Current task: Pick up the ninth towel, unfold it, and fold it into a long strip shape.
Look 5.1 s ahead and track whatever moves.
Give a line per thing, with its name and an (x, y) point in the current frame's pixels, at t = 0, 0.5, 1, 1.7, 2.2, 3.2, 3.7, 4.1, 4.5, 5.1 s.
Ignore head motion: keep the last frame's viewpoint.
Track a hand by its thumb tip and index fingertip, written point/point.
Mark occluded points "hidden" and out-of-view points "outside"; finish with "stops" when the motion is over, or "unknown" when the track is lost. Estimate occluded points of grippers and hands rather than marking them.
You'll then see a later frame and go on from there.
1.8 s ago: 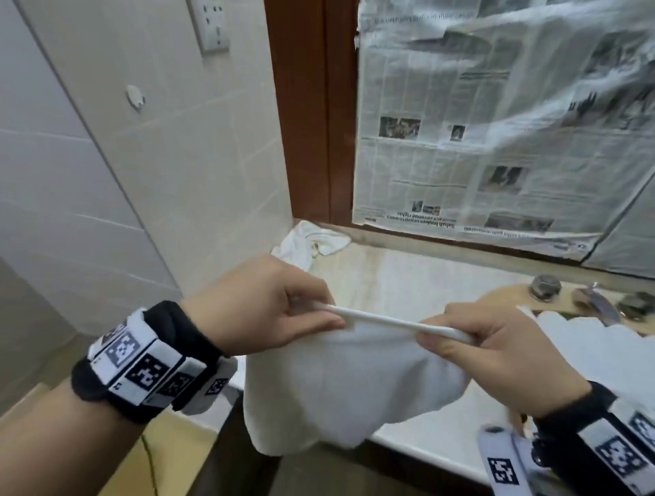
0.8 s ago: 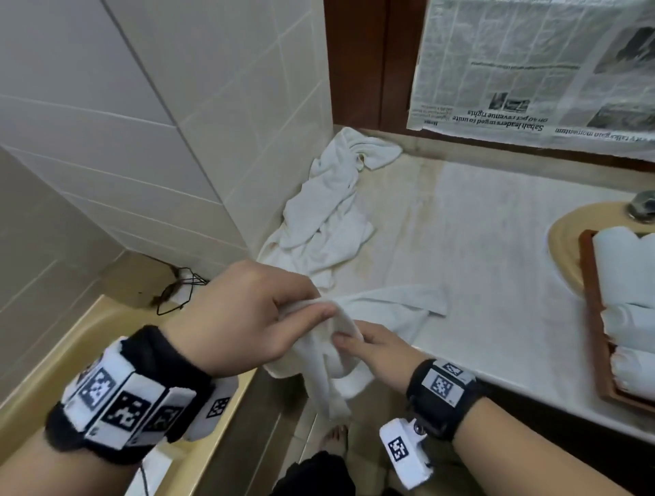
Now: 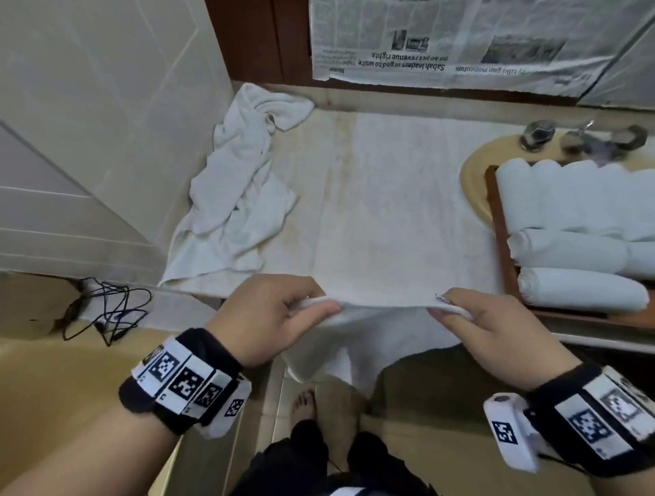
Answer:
white hand towel: (368, 335) (368, 321) (360, 306) (395, 320) (414, 311) (389, 202) (391, 204) (375, 213) (374, 214) (346, 177)
left hand: (337, 305)/(323, 314) (367, 298)/(357, 305) (316, 263)/(313, 266) (279, 295)/(281, 289) (290, 262)/(290, 254) (327, 104)/(323, 108) (375, 137)/(359, 123) (458, 214)/(437, 222) (458, 225)/(444, 225) (363, 184)/(361, 193)
right hand: (434, 309)/(445, 330) (385, 309)/(382, 310) (422, 321)/(452, 337) (498, 325)/(492, 333) (512, 297)/(515, 303) (449, 114)/(452, 123) (442, 139)/(450, 145) (452, 131)/(457, 141) (456, 121)/(456, 137) (401, 88)/(397, 96)

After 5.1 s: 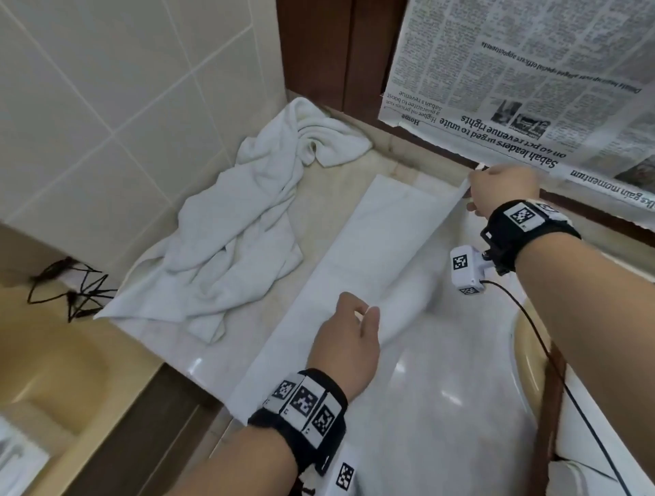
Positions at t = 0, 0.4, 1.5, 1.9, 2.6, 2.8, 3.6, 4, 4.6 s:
white hand towel: (358, 271) (350, 292) (362, 331) (342, 341) (367, 321) (372, 317) (367, 317) (364, 322) (369, 319)
left hand: (370, 301)/(364, 311) (328, 296)/(308, 292) (287, 387)/(291, 384) (177, 441)/(212, 426) (302, 337)/(277, 337) (311, 336)/(283, 350) (283, 331)/(274, 344) (282, 343)/(271, 338) (362, 391)/(307, 317)
right hand: (479, 176)/(470, 186) (396, 185)/(393, 192) (432, 243)/(444, 217) (431, 244)/(443, 223) (451, 213)/(458, 202) (456, 209)/(459, 198) (440, 196)/(446, 198) (440, 200)/(443, 197) (483, 230)/(481, 226)

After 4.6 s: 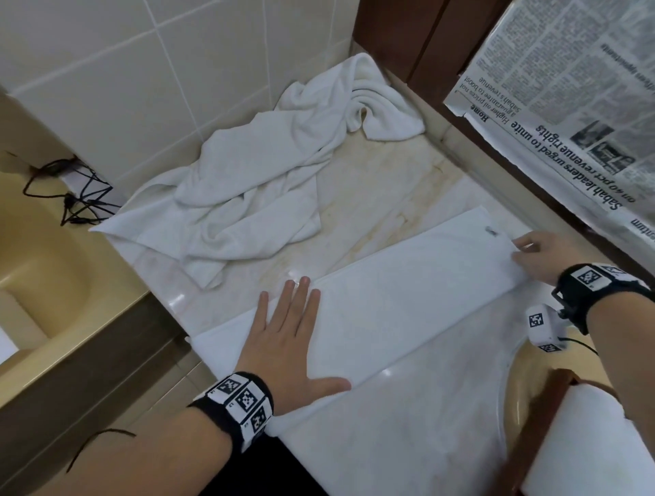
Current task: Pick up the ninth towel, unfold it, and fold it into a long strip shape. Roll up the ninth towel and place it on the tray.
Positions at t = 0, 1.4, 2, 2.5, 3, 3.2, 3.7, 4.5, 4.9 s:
white hand towel: (374, 312) (371, 310) (377, 309) (400, 303) (403, 304) (393, 308) (397, 318) (390, 320) (391, 321)
left hand: (351, 382)/(312, 292) (342, 390)/(309, 295) (344, 392)/(312, 292) (341, 374)/(313, 296) (272, 352)/(267, 344) (270, 351)/(263, 354) (258, 441)/(301, 378) (244, 399)/(269, 393) (252, 392)/(270, 390)
right hand: (516, 255)/(515, 250) (399, 288)/(423, 231) (384, 315)/(402, 251) (422, 285)/(445, 237) (291, 450)/(331, 373) (276, 457)/(321, 395) (284, 447)/(321, 400) (290, 470)/(295, 431) (298, 466)/(300, 444)

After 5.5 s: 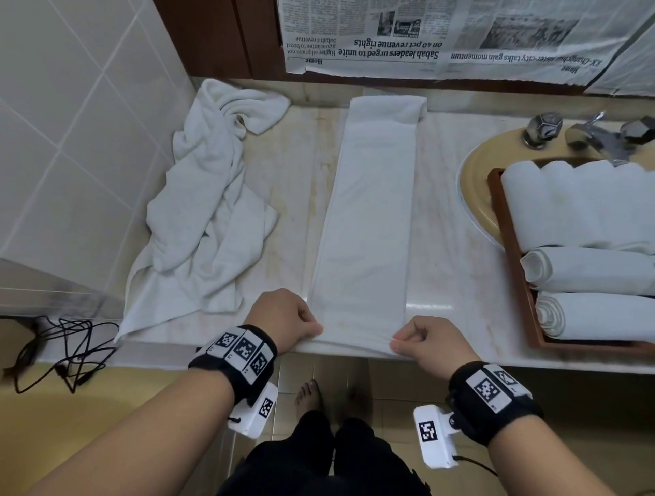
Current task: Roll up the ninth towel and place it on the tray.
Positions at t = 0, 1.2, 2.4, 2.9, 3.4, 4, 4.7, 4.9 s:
left hand: (319, 326)/(311, 330) (345, 336)/(337, 336) (348, 324)/(335, 322) (329, 322)/(335, 315) (339, 315)/(338, 311) (338, 312)/(334, 311) (333, 309)/(334, 295) (334, 305)/(332, 297)
right hand: (392, 344)/(397, 343) (379, 350)/(376, 341) (381, 339)/(384, 330) (396, 339)/(389, 329) (395, 331)/(393, 331) (396, 331)/(392, 319) (403, 327)/(393, 313) (403, 324)/(395, 318)

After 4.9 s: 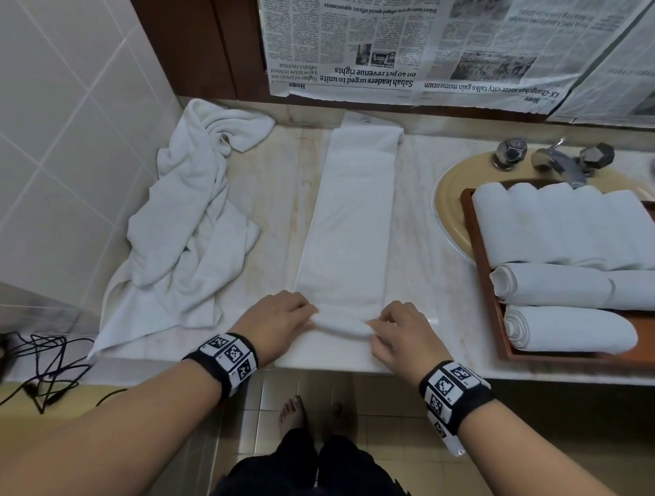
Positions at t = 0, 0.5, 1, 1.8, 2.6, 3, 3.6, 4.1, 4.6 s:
white hand towel: (351, 237) (351, 236) (352, 233) (351, 229) stops
left hand: (312, 319)/(311, 312) (313, 302)/(301, 312) (309, 306)/(305, 307) (311, 297)/(305, 289) (316, 278)/(311, 279) (313, 301)/(310, 279) (312, 291)/(309, 281) (308, 268)/(297, 280) (317, 273)/(308, 270)
right hand: (379, 338)/(372, 332) (377, 323)/(380, 319) (379, 331)/(375, 323) (374, 315)/(374, 309) (377, 312)/(375, 294) (379, 301)/(376, 279) (377, 307)/(371, 293) (375, 298)/(378, 298) (372, 308)/(375, 287)

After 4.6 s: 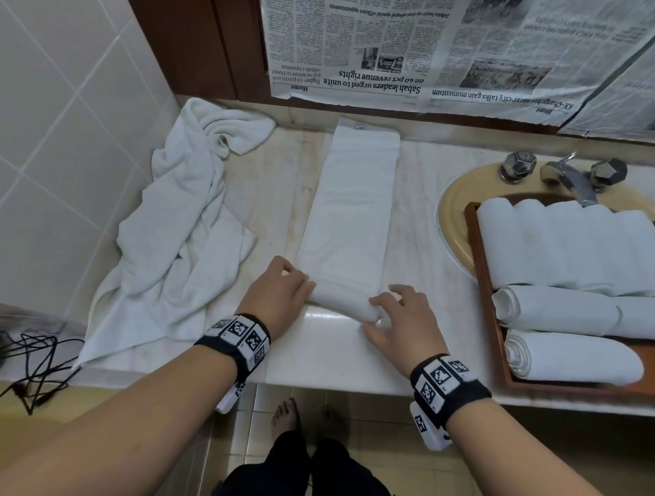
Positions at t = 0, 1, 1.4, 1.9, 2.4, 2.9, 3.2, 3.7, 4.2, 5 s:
white hand towel: (350, 237) (350, 233) (350, 228) (351, 229) (347, 230) (348, 223) (348, 219) (348, 221) (337, 231) (337, 232)
left hand: (313, 288)/(303, 284) (304, 268)/(292, 288) (306, 257)/(287, 276) (315, 298)/(304, 275) (305, 276)/(301, 262) (304, 252)/(297, 266) (307, 244)/(283, 263) (319, 272)/(307, 252) (302, 262)/(292, 271) (315, 275)/(301, 254)
right hand: (368, 326)/(372, 304) (375, 293)/(379, 304) (376, 283)/(377, 273) (372, 307)/(370, 278) (369, 295)/(368, 273) (371, 278)/(379, 277) (373, 264)/(380, 258) (370, 289)/(373, 262) (370, 274)/(368, 277) (362, 287)/(369, 258)

